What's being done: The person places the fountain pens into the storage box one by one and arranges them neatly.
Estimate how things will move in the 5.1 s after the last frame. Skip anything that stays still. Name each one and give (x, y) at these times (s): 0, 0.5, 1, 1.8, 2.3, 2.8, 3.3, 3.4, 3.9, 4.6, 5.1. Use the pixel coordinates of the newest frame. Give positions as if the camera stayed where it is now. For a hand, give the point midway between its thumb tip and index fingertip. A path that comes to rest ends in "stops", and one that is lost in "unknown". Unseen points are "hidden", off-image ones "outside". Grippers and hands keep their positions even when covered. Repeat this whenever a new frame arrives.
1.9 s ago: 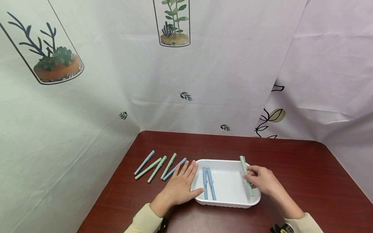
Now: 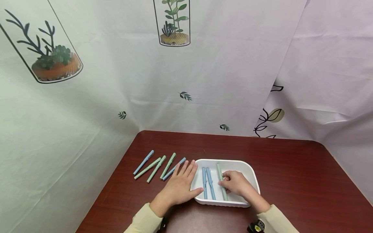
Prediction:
right hand: (219, 183) (216, 187) (214, 187) (214, 185) (222, 179) (236, 177) (246, 183) (246, 184) (245, 187) stops

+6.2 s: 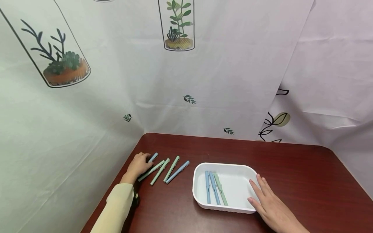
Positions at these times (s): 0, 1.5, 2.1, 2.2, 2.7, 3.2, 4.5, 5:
blue fountain pen: (148, 164) (157, 159) (169, 159) (172, 161) (187, 165) (202, 171) (230, 182) (235, 184)
left hand: (147, 161) (156, 155) (171, 156) (174, 157) (188, 163) (204, 170) (233, 182) (238, 185)

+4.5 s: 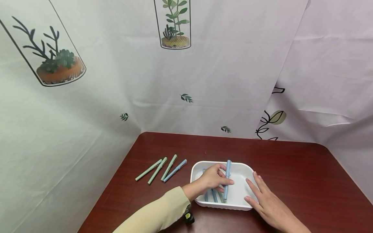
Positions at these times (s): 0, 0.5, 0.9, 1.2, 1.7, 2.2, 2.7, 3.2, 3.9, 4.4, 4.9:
blue fountain pen: (227, 180) (232, 182) (234, 185) (237, 186) (239, 187) stops
left hand: (230, 180) (235, 183) (237, 186) (239, 188) (241, 192) (242, 190) (238, 188) (228, 183) (209, 172) (192, 164) (181, 164)

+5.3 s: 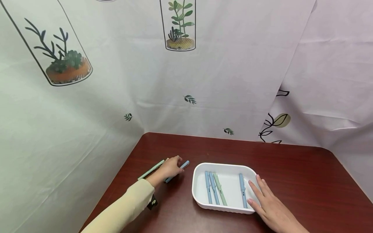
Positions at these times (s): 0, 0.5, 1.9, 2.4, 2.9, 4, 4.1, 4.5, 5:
blue fountain pen: (178, 172) (178, 172) (186, 171) (194, 172) (200, 174) (212, 178) (213, 178) (217, 181) (224, 185)
left hand: (180, 167) (179, 171) (186, 170) (193, 171) (200, 173) (212, 176) (213, 177) (218, 180) (224, 183)

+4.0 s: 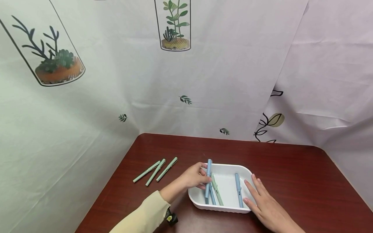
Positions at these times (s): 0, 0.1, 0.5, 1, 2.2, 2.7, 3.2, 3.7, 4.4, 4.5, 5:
blue fountain pen: (208, 179) (209, 179) (213, 181) (220, 185) (228, 188) (230, 189) (232, 190) stops
left hand: (209, 177) (210, 177) (215, 180) (220, 183) (228, 186) (230, 187) (232, 189) (233, 190) (226, 184) (223, 182) (204, 174)

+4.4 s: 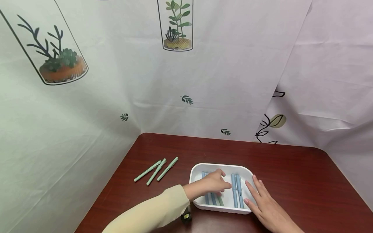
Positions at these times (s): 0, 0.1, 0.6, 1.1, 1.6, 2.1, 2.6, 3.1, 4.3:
green fountain pen: (168, 169) (168, 169) (168, 169) (168, 169) (168, 169) (168, 169) (168, 169) (169, 168) (178, 168)
left hand: (227, 184) (224, 182) (205, 174) (188, 169) (178, 164) (172, 163) (170, 163) (169, 167) (176, 167)

